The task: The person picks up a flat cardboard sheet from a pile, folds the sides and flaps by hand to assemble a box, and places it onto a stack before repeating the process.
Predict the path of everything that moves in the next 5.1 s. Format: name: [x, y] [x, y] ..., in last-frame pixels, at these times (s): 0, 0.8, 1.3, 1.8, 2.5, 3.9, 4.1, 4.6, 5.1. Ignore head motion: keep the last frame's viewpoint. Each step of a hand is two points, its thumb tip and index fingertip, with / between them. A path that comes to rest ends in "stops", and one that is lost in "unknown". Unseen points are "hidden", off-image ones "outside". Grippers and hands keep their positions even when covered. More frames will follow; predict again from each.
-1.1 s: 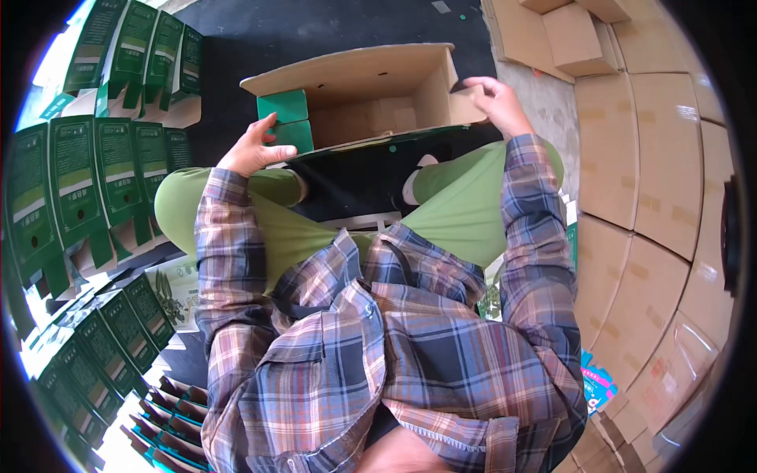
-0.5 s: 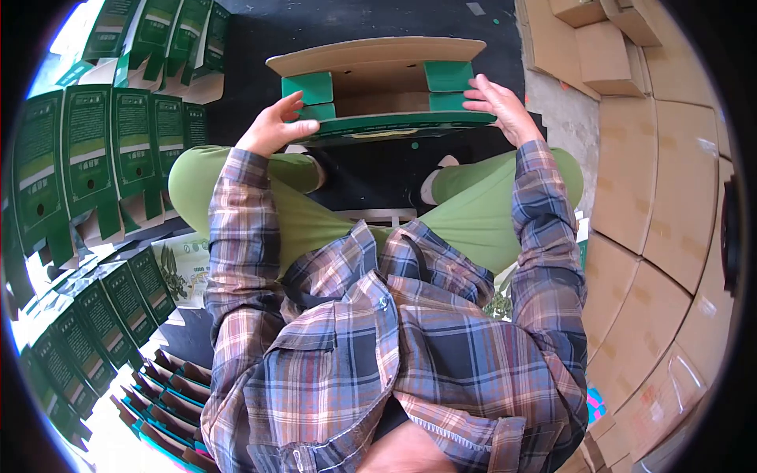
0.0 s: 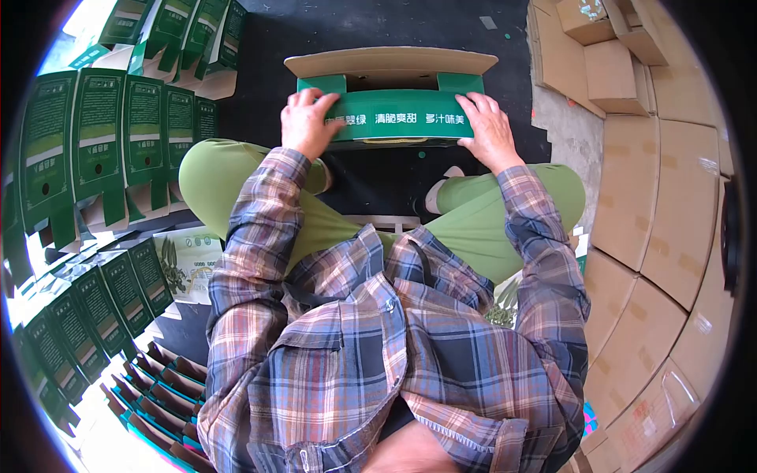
green and white assembled box: [389, 101] [389, 95] [371, 54] [93, 309] [168, 303] [282, 293] stops
flat green and white box sheet: [506, 303] [506, 303] [506, 303] [506, 303] [506, 303] [506, 303] [560, 287] [556, 288] [616, 278]
left hand: [336, 122]/[336, 91] [361, 142]/[366, 95] [352, 109]/[316, 62] [132, 318]/[121, 303] [202, 347]/[201, 329] [167, 222]/[157, 216] [197, 124]/[188, 108] [336, 99]/[345, 87] [344, 98]/[351, 88]
right hand: [462, 140]/[460, 96] [454, 139]/[450, 90] [546, 104]/[554, 87] [540, 85]/[540, 75] [591, 116]/[592, 109] [519, 241]/[520, 236] [508, 265]/[509, 261] [501, 279]/[493, 274] [571, 280]/[565, 275]

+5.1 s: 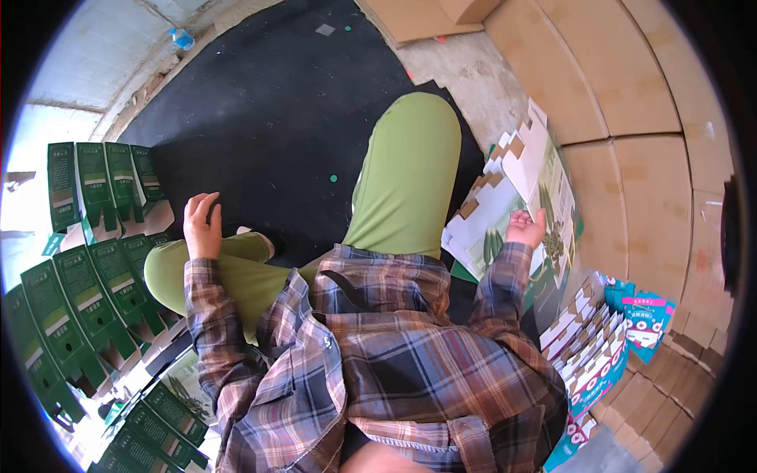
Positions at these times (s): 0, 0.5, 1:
flat green and white box sheet: [543, 199] [362, 66] [213, 166]
left hand: [217, 203]/[216, 193] [187, 193]/[171, 177] [134, 223]/[138, 214]
right hand: [543, 207]/[535, 207] [491, 93]/[459, 91] [376, 52]/[366, 71]

